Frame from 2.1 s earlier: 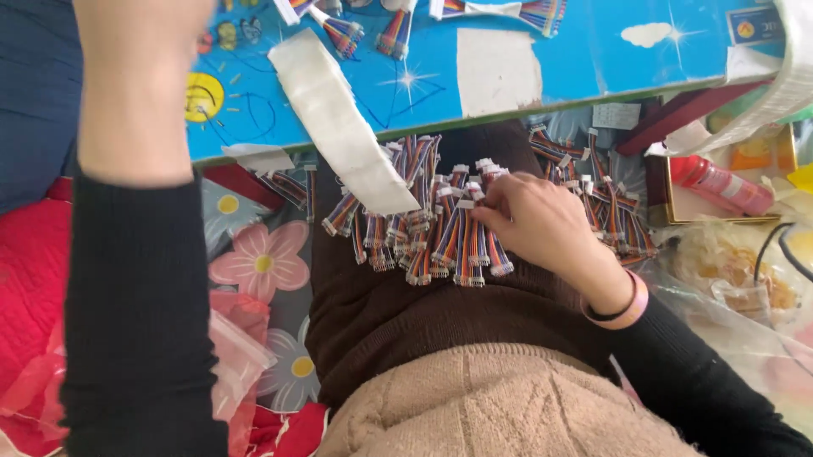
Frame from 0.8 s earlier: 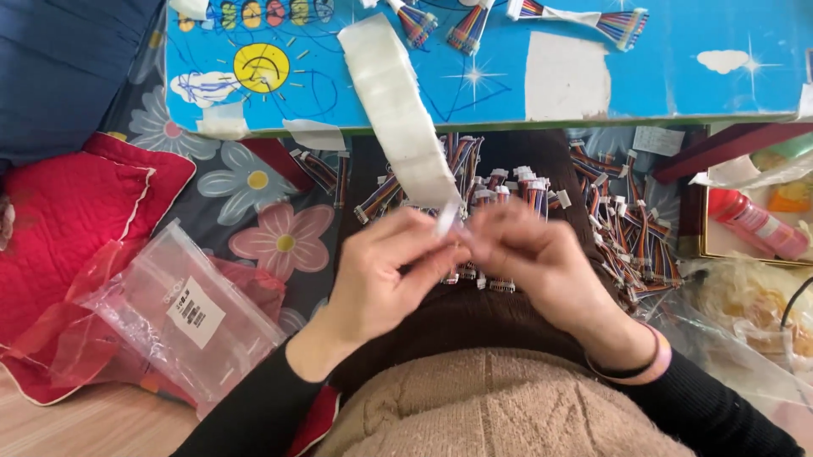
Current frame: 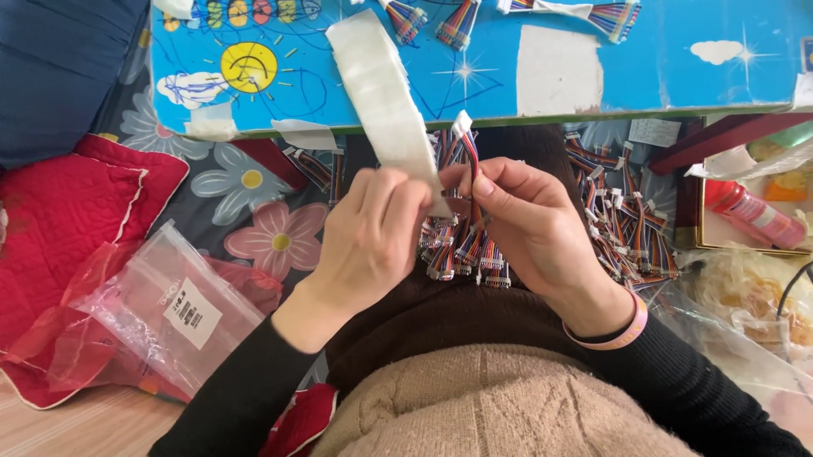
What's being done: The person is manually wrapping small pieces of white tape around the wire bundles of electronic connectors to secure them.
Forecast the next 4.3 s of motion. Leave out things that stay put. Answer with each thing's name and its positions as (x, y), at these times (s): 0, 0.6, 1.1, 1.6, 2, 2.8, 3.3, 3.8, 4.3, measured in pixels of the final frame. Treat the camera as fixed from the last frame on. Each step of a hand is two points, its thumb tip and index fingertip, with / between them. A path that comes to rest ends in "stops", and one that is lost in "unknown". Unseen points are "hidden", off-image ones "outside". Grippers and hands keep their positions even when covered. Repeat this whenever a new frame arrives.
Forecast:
multicolored wire bundle with white connectors: (475, 175) (493, 185) (487, 183) (480, 181) (476, 179) (499, 196) (508, 242) (473, 255) (494, 255)
small piece of white tape: hidden hidden (416, 234) (464, 204) (461, 201) (488, 192) (494, 244) (469, 255) (495, 255)
left hand: (421, 195)/(424, 205) (430, 245)/(423, 226) (442, 269)/(437, 262) (482, 218)/(455, 197) (485, 200)/(457, 193) (411, 199)/(422, 207) (486, 264)/(485, 256) (471, 257)/(458, 255) (494, 249)/(465, 241)
right hand: (475, 183)/(460, 198) (496, 188)/(488, 196) (488, 190)/(480, 194) (488, 213)/(477, 198) (484, 212)/(474, 195) (514, 209)/(524, 206) (502, 257)/(499, 222) (494, 258)/(484, 248) (501, 233)/(494, 234)

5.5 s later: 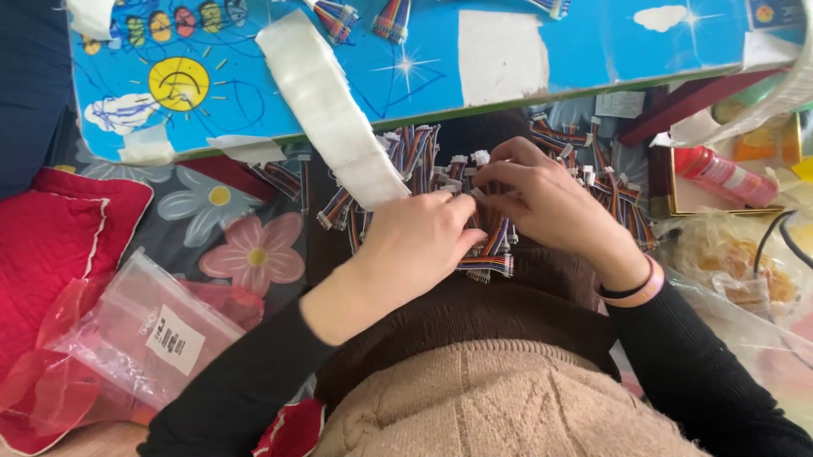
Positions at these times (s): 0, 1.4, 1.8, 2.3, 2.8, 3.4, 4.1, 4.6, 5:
multicolored wire bundle with white connectors: hidden (427, 241) (421, 187) (418, 175) (428, 171) (468, 180) (441, 186) (419, 188) (427, 247)
small piece of white tape: hidden hidden hidden hidden hidden (415, 269) (439, 221) (417, 205) (426, 222)
left hand: (480, 242)/(467, 224) (427, 261)/(437, 235) (397, 238)/(394, 222) (382, 179)/(376, 181) (386, 178)/(373, 182) (410, 269)/(378, 271) (454, 221)/(427, 240) (443, 205)/(410, 226) (432, 263)/(435, 253)
right hand: (486, 197)/(479, 184) (441, 268)/(426, 286) (432, 218)/(418, 218) (426, 196)/(416, 198) (434, 191)/(420, 195) (471, 204)/(459, 210) (461, 221)/(445, 212) (453, 236)/(454, 225) (456, 240)/(459, 234)

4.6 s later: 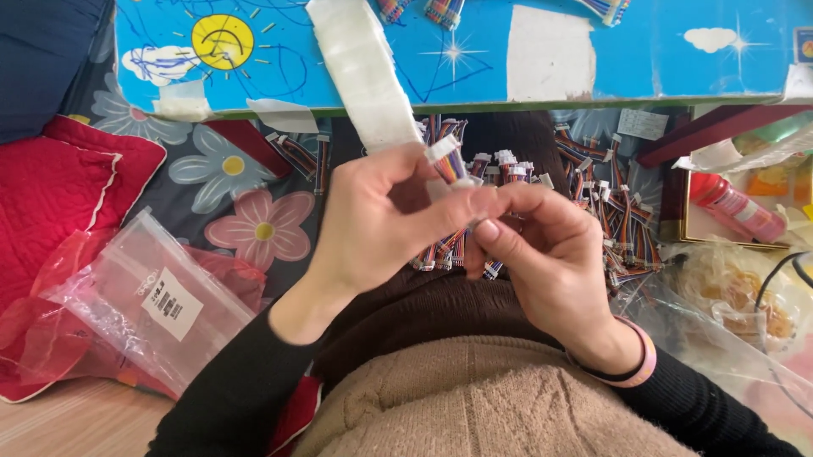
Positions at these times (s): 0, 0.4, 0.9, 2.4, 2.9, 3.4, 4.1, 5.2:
multicolored wire bundle with white connectors: (457, 175) (457, 235) (474, 252) hidden hidden hidden hidden hidden
multicolored wire bundle with white connectors: hidden hidden (482, 213) (482, 213) (465, 207) (448, 202) (425, 202) (454, 150)
small piece of white tape: (452, 192) (458, 210) (482, 242) hidden hidden hidden hidden hidden
left hand: (483, 194)/(444, 212) (462, 251)/(463, 243) (477, 279)/(454, 260) unknown
right hand: (483, 228)/(485, 217) (486, 232)/(490, 226) (492, 247)/(480, 247) (508, 192)/(500, 177) (522, 196)/(507, 189) (463, 208)/(445, 215) (452, 221)/(438, 219) (459, 166)/(443, 158)

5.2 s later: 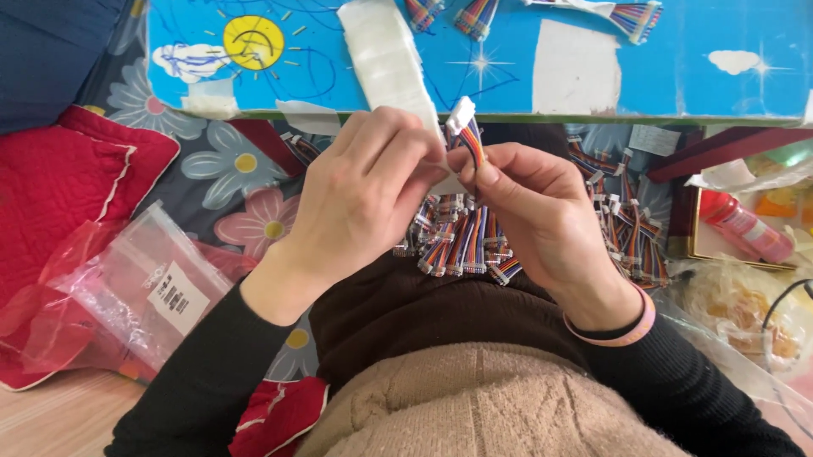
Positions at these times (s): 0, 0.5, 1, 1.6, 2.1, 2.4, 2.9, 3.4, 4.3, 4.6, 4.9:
multicolored wire bundle with white connectors: (476, 159) (479, 155) (500, 154) (521, 180) (487, 161) (485, 156) (481, 221) (469, 243) (480, 214) (479, 42) hidden
multicolored wire bundle with white connectors: (507, 269) (507, 269) (507, 269) (507, 269) (507, 269) (507, 269) (507, 269) (507, 269) (507, 269) (507, 269) (534, 259)
small piece of white tape: hidden hidden (447, 233) (476, 215) (488, 194) (478, 176) (484, 206) (503, 234) (497, 211) hidden hidden
left hand: (436, 160)/(428, 161) (431, 171)/(428, 163) (435, 249)/(427, 244) (466, 209)/(466, 206) (510, 186)/(485, 192) (510, 178)/(477, 187) (485, 239)/(496, 220) (494, 256)/(491, 249) (528, 233)/(499, 206) (508, 31)/(514, 33) (452, 74)/(492, 74)
right hand: (481, 174)/(465, 166) (484, 170)/(469, 171) (505, 173)/(495, 171) (529, 202)/(514, 188) (510, 206)/(497, 190) (509, 208)/(507, 190) (510, 225)/(504, 224) (506, 237)/(501, 234) (519, 217)/(510, 214) (580, 193)/(568, 182) (549, 249)/(544, 245)

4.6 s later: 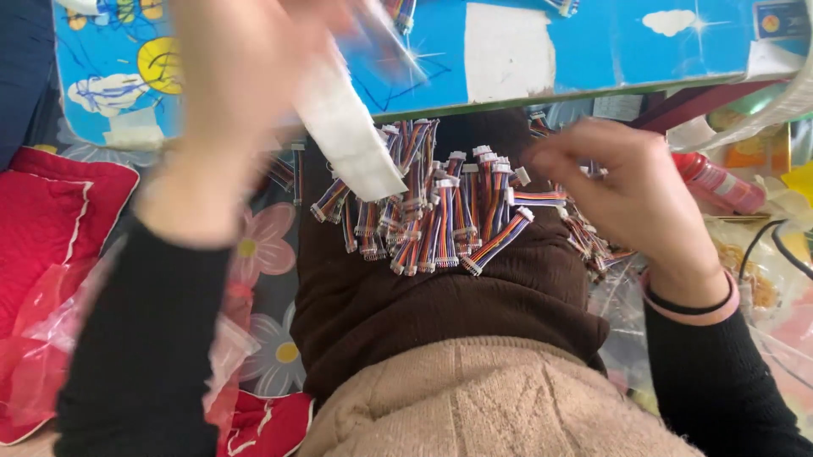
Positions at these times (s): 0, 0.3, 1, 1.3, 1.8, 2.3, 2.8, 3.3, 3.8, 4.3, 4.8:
multicolored wire bundle with white connectors: (498, 241) (494, 249) (476, 201) (432, 212) (421, 168) (399, 160) (409, 151) (426, 156) (462, 162) (429, 156) (424, 183)
small piece of white tape: hidden hidden hidden hidden hidden hidden hidden (392, 244) (430, 218) (427, 190) (429, 185)
left hand: (403, 23)/(422, 22) (373, 71)/(414, 66) (455, 218)/(447, 203) (426, 212)/(429, 220) (381, 208)/(378, 198) (366, 160)/(370, 162) (376, 164)/(366, 160) (394, 246)/(359, 244) (430, 217)/(428, 215) (445, 186)/(426, 206) (408, 154)/(417, 151)
right hand: (534, 175)/(521, 164) (517, 233)/(511, 230) (474, 202)/(461, 205) (445, 224)/(436, 245) (424, 197)/(420, 205) (414, 176)/(398, 173) (426, 171)/(410, 169) (448, 167)/(430, 166) (475, 188)/(463, 175) (461, 204)/(440, 183) (458, 209)/(460, 197)

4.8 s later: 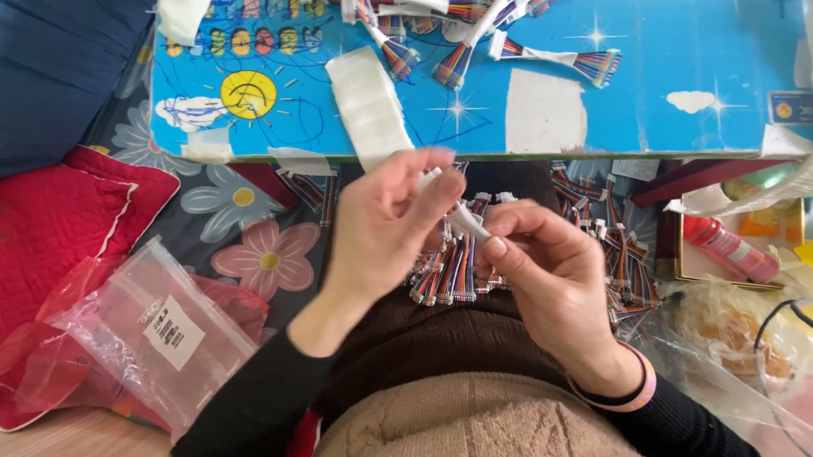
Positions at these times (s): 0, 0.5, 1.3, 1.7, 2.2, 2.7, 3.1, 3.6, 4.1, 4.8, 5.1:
multicolored wire bundle with white connectors: (465, 221) (479, 256) (480, 258) (474, 268) (460, 132) hidden hidden hidden hidden hidden hidden
multicolored wire bundle with white connectors: hidden hidden hidden hidden (560, 242) (541, 230) (481, 258) (454, 188) (451, 184) (471, 178) (505, 227)
small piece of white tape: (466, 222) (477, 236) (480, 258) hidden hidden hidden hidden hidden hidden hidden hidden
small piece of white tape: hidden hidden hidden hidden hidden hidden hidden hidden hidden (424, 305) (457, 243)
left hand: (456, 194)/(457, 191) (472, 269)/(481, 258) (470, 254)/(466, 248) (475, 253)/(449, 262) (477, 151)/(491, 134) (520, 238)/(517, 182) (482, 241)/(489, 215) (416, 209)/(417, 199) (411, 187)/(406, 195) (425, 293)/(412, 296) (459, 246)/(423, 191)
right hand: (490, 247)/(492, 236) (504, 256)/(501, 256) (499, 260)/(486, 253) (494, 263)/(479, 251) (559, 220)/(551, 212) (550, 245)/(539, 239) (484, 267)/(479, 280) (456, 209)/(446, 217) (457, 200)/(444, 197) (479, 196)/(465, 192) (514, 243)/(500, 241)

